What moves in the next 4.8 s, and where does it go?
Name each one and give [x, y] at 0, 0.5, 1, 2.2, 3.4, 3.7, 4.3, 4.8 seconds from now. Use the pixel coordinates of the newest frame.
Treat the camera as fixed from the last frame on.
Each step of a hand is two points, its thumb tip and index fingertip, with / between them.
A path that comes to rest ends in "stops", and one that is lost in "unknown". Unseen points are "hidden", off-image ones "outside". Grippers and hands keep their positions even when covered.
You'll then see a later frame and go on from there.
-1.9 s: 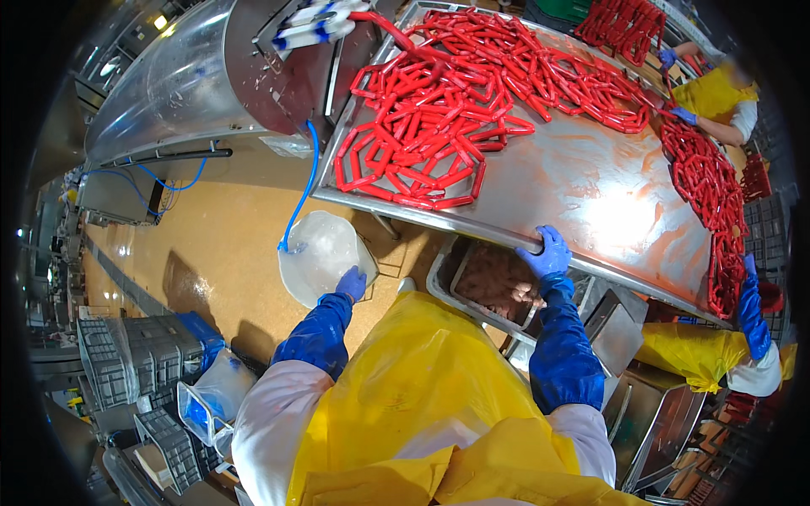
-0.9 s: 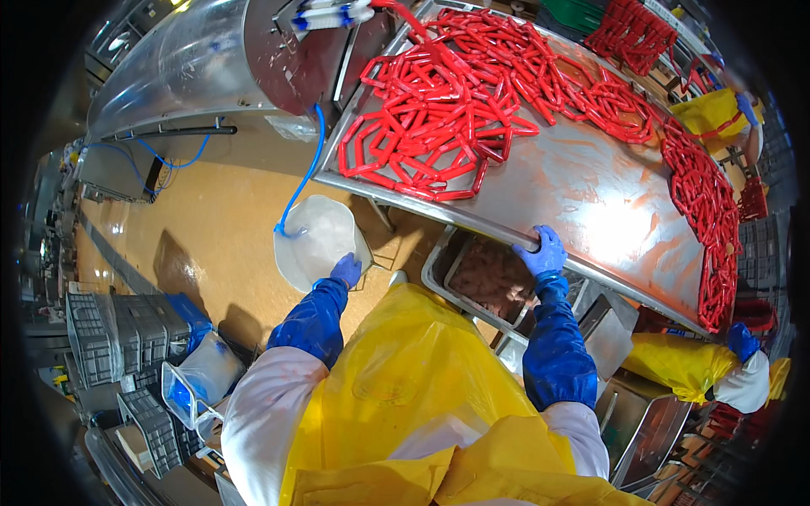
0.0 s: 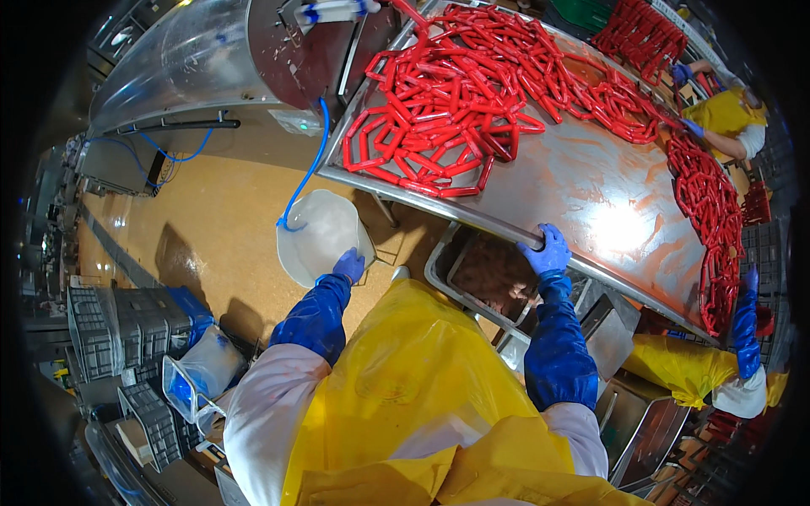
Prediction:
chain of red sausage links: [433, 120] [433, 120] [433, 120] [434, 126] [432, 155] stops
left hand: [363, 257]/[353, 249] [362, 256]/[354, 251] [362, 257]/[352, 248] [408, 136]/[395, 133] [492, 279]/[480, 299] [478, 271]/[467, 276] [468, 231]/[471, 239] [467, 232]/[470, 238]
right hand: [523, 245]/[544, 227] [523, 246]/[544, 227] [522, 246]/[544, 227] [473, 258]/[477, 245] [479, 300]/[478, 297] [478, 297]/[477, 298] [493, 265]/[500, 259] [482, 285]/[475, 293]

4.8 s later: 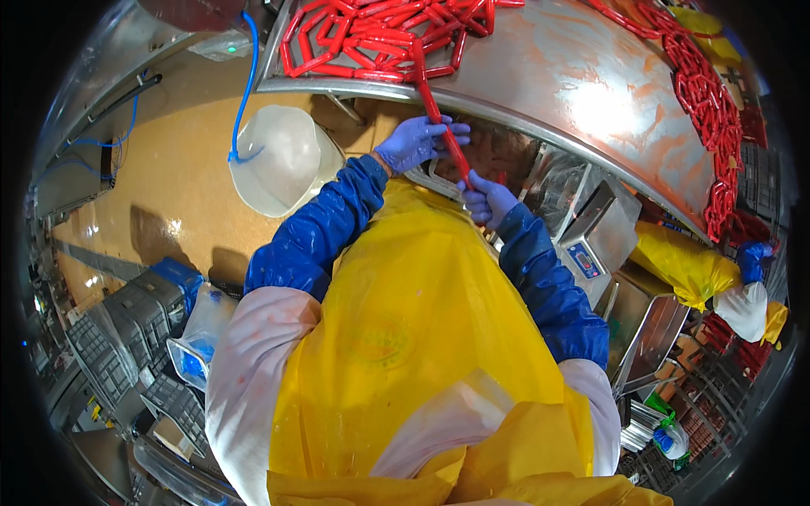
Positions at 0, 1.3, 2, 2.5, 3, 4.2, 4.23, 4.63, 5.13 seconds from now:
chain of red sausage links: [386, 35] [404, 24] [408, 29] [415, 29] [401, 18] [417, 5] [412, 9] stops
left hand: [445, 116]/[450, 123] [502, 129]/[506, 122] [459, 90]/[459, 88] [523, 119]/[511, 123] [511, 93]/[506, 97] [512, 87]/[494, 97] [513, 95]/[492, 105] [480, 111]/[482, 117] [501, 110]/[503, 113]
right hand: [471, 175]/[464, 185] [595, 135]/[588, 134] [562, 124]/[549, 119] [513, 115]/[519, 126] [522, 101]/[525, 98] [490, 149]/[486, 134] [491, 135]/[484, 120] [491, 115]/[490, 109] [506, 105]/[502, 112]

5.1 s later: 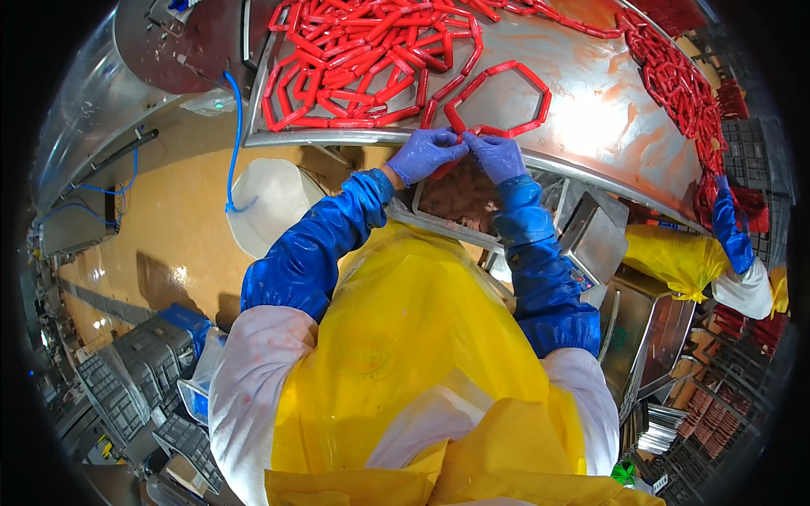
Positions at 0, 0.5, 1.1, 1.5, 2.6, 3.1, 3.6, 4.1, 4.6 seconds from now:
chain of red sausage links: [370, 63] [370, 65] [353, 44] [421, 54] [636, 112] stops
left hand: [462, 143]/[467, 144] [457, 142]/[458, 126] [312, 23]/[300, 22] [421, 42]/[404, 29] [264, 138]/[261, 136] [256, 92]/[251, 96] [283, 169]/[288, 167] [321, 207]/[314, 205] [316, 202]/[308, 206]
right hand: [468, 137]/[466, 143] [497, 100]/[492, 93] [527, 143]/[535, 143] [522, 151]/[533, 151] [526, 147]/[534, 151] [505, 150]/[522, 153] [501, 144]/[515, 148] [447, 149]/[458, 136] [467, 160]/[479, 137]

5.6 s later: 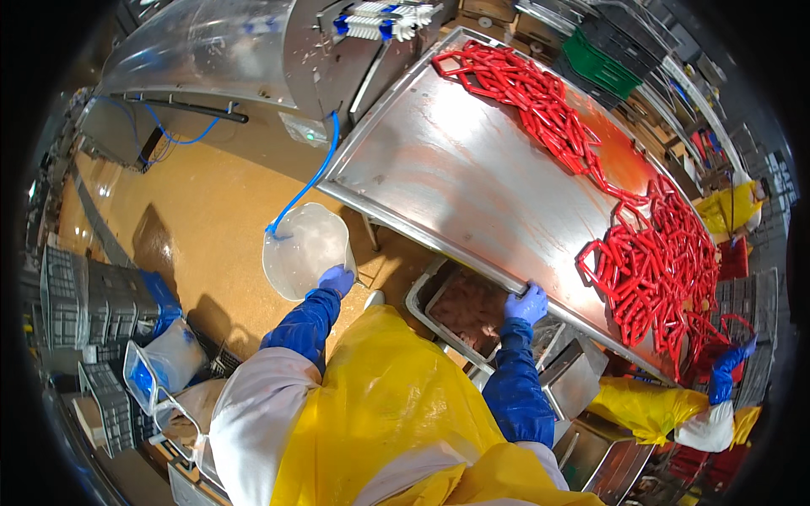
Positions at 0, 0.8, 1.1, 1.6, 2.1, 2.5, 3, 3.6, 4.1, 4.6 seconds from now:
chain of red sausage links: hidden hidden [468, 90] [449, 128] [435, 118] [427, 199] [443, 230] [432, 254] [413, 253] [433, 179]
left hand: [350, 272]/[344, 270] [351, 273]/[345, 271] [349, 264]/[343, 256] [365, 301]/[365, 298] [431, 266]/[432, 260] [455, 237]/[465, 248] [447, 222]/[451, 231] [442, 264]/[447, 266] [432, 302]/[430, 305] [434, 320]/[435, 306]
right hand: [515, 293]/[531, 282] [518, 293]/[531, 283] [508, 267]/[527, 259] [459, 172]/[476, 165] [438, 173]/[450, 172] [466, 279]/[456, 283] [439, 308]/[443, 305] [452, 310]/[441, 329] [431, 327]/[430, 325] [443, 304]/[431, 316]

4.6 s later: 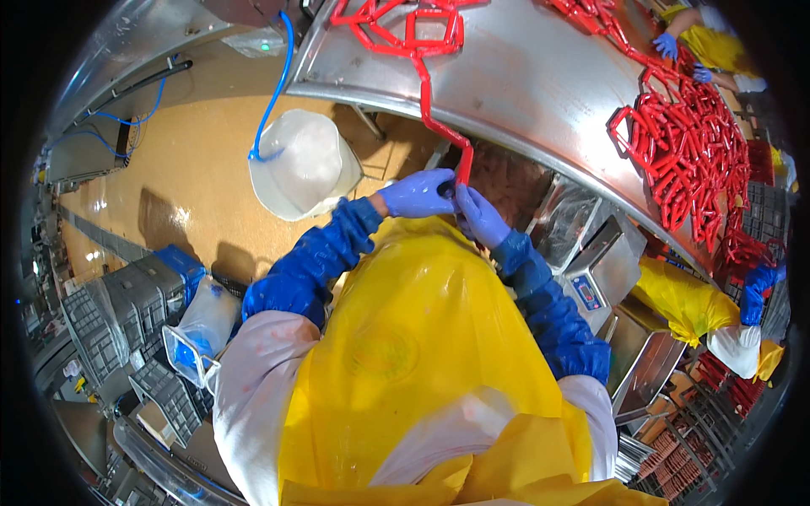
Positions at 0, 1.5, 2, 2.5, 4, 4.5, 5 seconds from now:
chain of red sausage links: [411, 38] [427, 9] [447, 15] [445, 16] [416, 3] [415, 6] [428, 4]
left hand: [454, 208]/[452, 190] [447, 96]/[452, 87] [516, 130]/[512, 130] [510, 133]/[503, 150] [509, 119]/[500, 127] [477, 137]/[478, 140] [492, 159]/[497, 151]
right hand: [460, 187]/[449, 204] [625, 143]/[622, 147] [525, 112]/[511, 118] [499, 153]/[503, 149] [505, 133]/[496, 132] [488, 139]/[486, 132] [511, 142]/[500, 146]

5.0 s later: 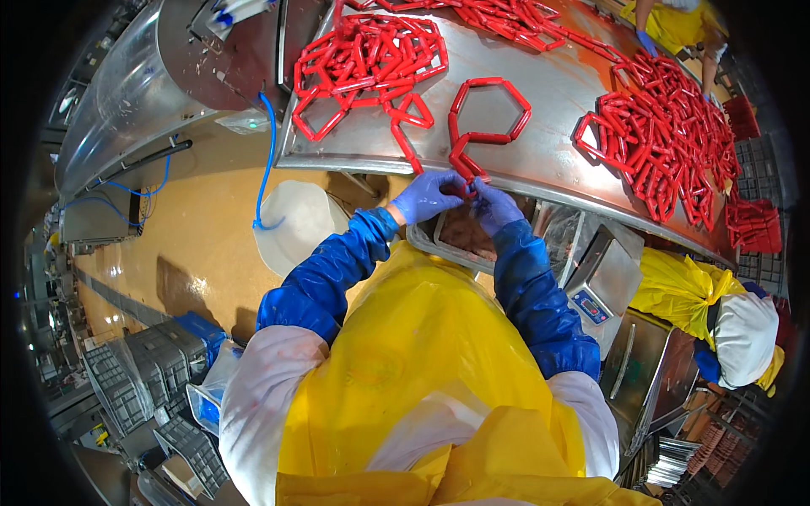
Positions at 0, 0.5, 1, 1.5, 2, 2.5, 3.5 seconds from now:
left hand: [459, 199]/[463, 191] [495, 197]/[506, 174] [368, 106]/[358, 74] [414, 76]/[393, 49] [274, 125]/[272, 124] [313, 213]/[312, 216] [341, 237]/[331, 229]
right hand: [476, 179]/[467, 186] [507, 148]/[503, 142] [541, 157]/[549, 140] [402, 103]/[400, 92] [451, 188]/[451, 186] [435, 233]/[441, 229] [509, 174]/[511, 175]

